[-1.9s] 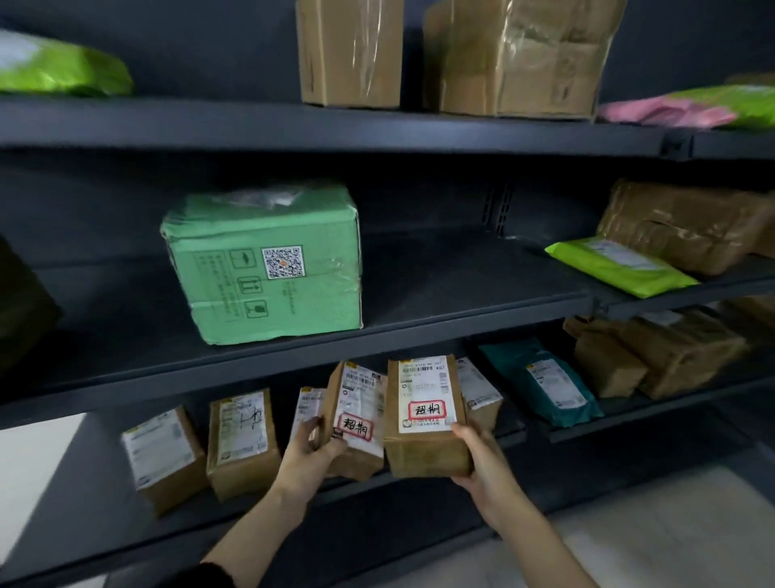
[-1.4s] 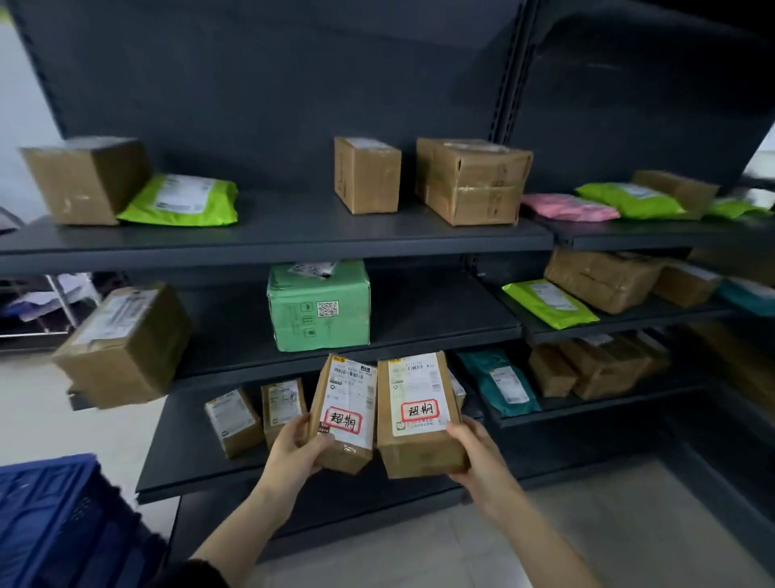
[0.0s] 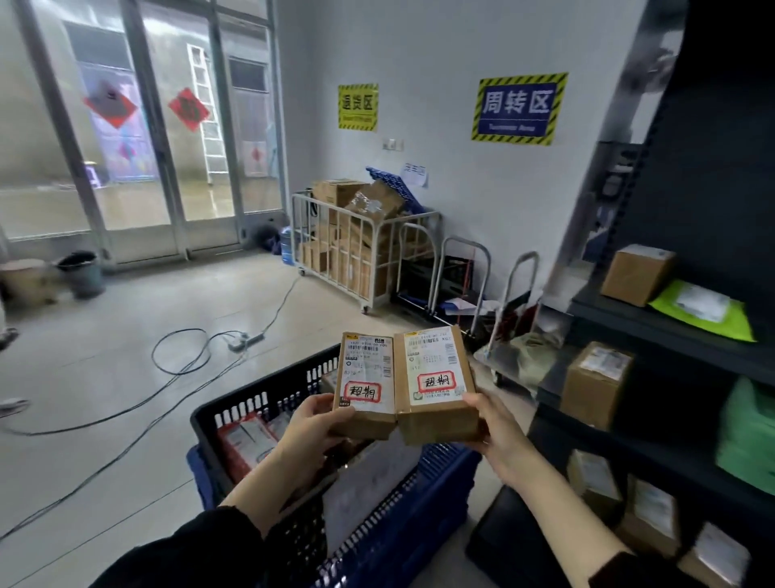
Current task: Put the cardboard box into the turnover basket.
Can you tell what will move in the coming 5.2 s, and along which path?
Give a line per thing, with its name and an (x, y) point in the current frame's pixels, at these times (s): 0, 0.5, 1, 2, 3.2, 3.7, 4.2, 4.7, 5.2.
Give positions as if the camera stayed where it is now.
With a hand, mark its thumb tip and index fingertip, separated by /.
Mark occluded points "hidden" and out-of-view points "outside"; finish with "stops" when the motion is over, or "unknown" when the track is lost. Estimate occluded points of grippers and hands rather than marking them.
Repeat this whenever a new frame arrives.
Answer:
small cardboard box with red-stamped label: (366, 384) (288, 370) (277, 382) (275, 421) (285, 421) (324, 437) (326, 459) (327, 454) (342, 446)
wider cardboard box with red-stamped label: (435, 384) (333, 347) (342, 339) (327, 433) (337, 430) (337, 430) (337, 430) (337, 430) hidden
left hand: (355, 413)/(346, 401) (282, 397)/(272, 392) (285, 404)/(262, 405) (256, 446)/(253, 431) (265, 442)/(257, 432) (297, 443)/(292, 444) (311, 473)/(282, 474) (318, 458)/(285, 447) (348, 412)/(330, 390)
right hand: (460, 395)/(459, 388) (366, 360)/(368, 359) (353, 363)/(351, 362) (328, 455)/(323, 456) (321, 428)/(314, 435) (344, 420)/(340, 421) (345, 447)/(346, 440) (346, 432)/(346, 428) (383, 396)/(381, 381)

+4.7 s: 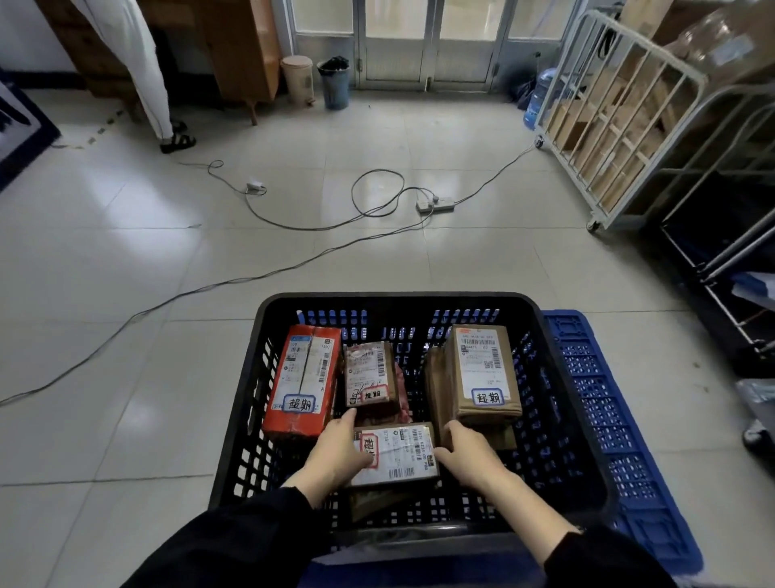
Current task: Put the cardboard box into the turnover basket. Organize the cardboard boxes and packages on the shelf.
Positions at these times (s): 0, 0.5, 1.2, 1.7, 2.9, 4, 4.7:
small cardboard box with red-stamped label: (392, 455) (408, 474) (408, 474) hidden hidden hidden hidden
left hand: (373, 458)/(351, 404) (415, 486)/(415, 409) outside unknown
right hand: (435, 445)/(443, 431) (503, 512)/(523, 462) unknown

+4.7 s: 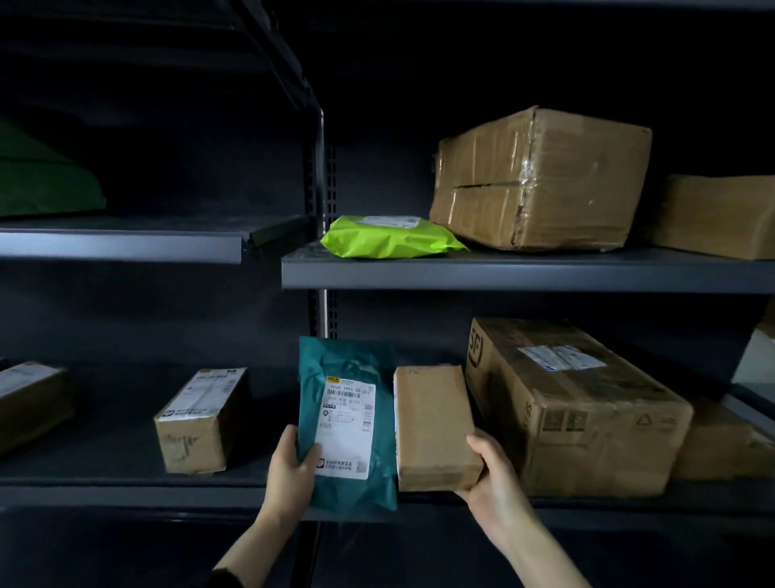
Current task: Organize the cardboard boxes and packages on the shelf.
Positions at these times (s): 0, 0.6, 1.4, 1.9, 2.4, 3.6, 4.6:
cardboard box with wide red-stamped label: (435, 427) (413, 416) (461, 410) (448, 397) (419, 384) (728, 511) (643, 472)
medium cardboard box with small white label: (719, 414) (719, 414) (719, 414) (719, 414) (719, 414) (696, 408) (724, 428)
left hand: (314, 447)/(316, 444) (379, 423)/(403, 428) (452, 408)/(447, 404) (435, 387)/(450, 398) (402, 377)/(419, 389) (740, 507)/(684, 491) (630, 471)/(628, 469)
right hand: (461, 438)/(457, 427) (453, 431)/(415, 432) (664, 394)/(665, 381) (613, 401)/(622, 394) (585, 397)/(612, 378) (713, 444)/(744, 415) outside/(752, 443)

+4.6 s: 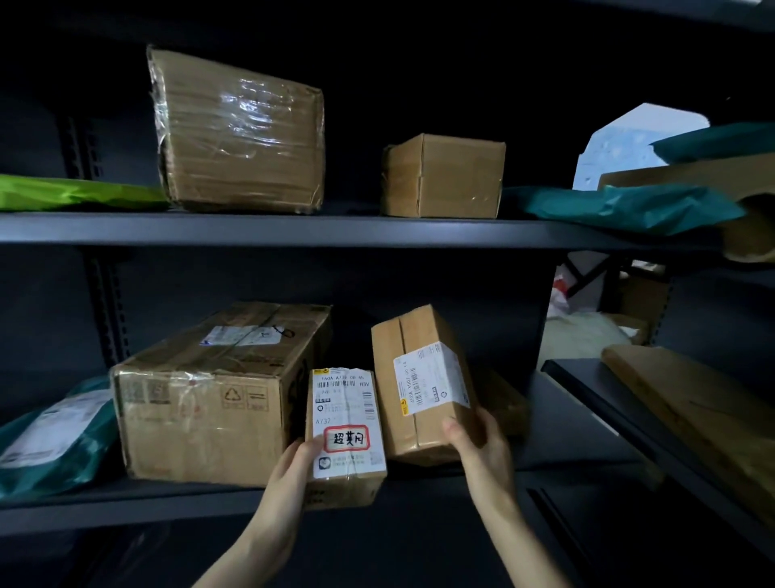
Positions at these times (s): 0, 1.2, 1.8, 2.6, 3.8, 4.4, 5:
cardboard box with wide red-stamped label: (345, 435) (353, 413) (354, 414) (349, 411) (353, 398) (364, 376) (364, 394)
medium cardboard box with small white label: (421, 383) (420, 400) stops
slim cardboard box with red-stamped label: (503, 404) (490, 390) (462, 354) (445, 357) (472, 360) (470, 360) (489, 405)
left hand: (325, 434)/(340, 434) (333, 410)/(349, 414) (333, 406)/(351, 412) (331, 405)/(350, 409) (338, 391)/(352, 401) (354, 369)/(362, 377) (346, 388)/(360, 391)
right hand: (449, 428)/(468, 399) (475, 417)/(496, 388) (478, 358)/(477, 355) (477, 357)/(469, 380) (474, 375)/(494, 364) (475, 374)/(481, 359) (474, 432)/(495, 405)

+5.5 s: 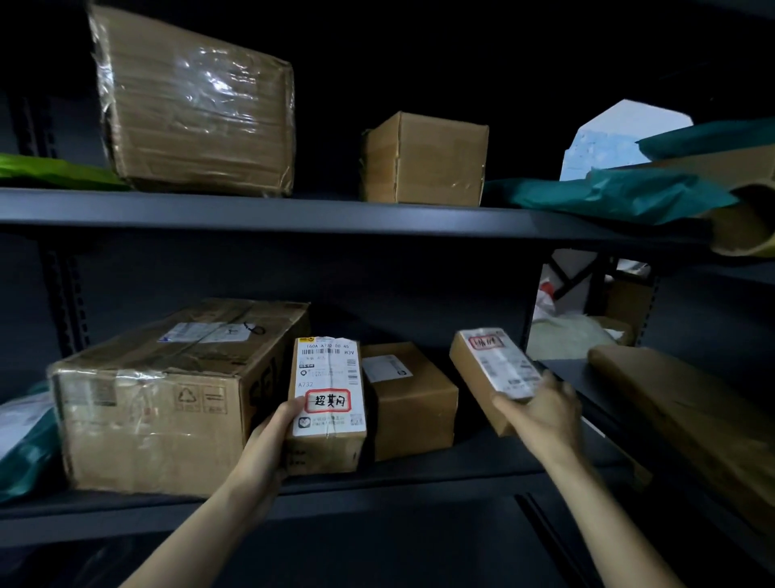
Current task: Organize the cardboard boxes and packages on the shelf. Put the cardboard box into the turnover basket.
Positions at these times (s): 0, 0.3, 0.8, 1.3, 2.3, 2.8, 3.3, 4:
cardboard box with wide red-stamped label: (327, 402) (323, 409) (330, 422) (29, 292) hidden hidden hidden hidden
slim cardboard box with red-stamped label: (496, 376) (425, 366) (427, 387) (255, 259) hidden hidden hidden hidden
left hand: (303, 399)/(322, 400) (303, 404)/(323, 405) (301, 416)/(324, 418) outside/(41, 322) unknown
right hand: (493, 397)/(540, 378) (427, 379)/(470, 342) (425, 428)/(467, 389) (196, 300)/(344, 247) unknown

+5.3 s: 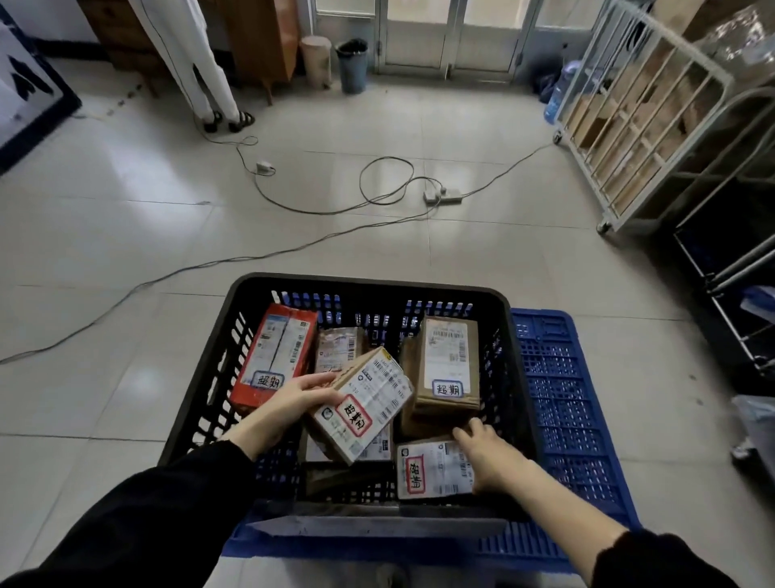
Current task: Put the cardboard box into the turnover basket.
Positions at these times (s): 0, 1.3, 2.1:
cardboard box with wide red-stamped label: (361, 404) (373, 409) (458, 469)
left hand: (348, 402)/(345, 374) (357, 407)/(357, 379) (438, 451)/(425, 434)
right hand: (473, 483)/(453, 424) (455, 471)/(445, 446) (473, 459)/(478, 428)

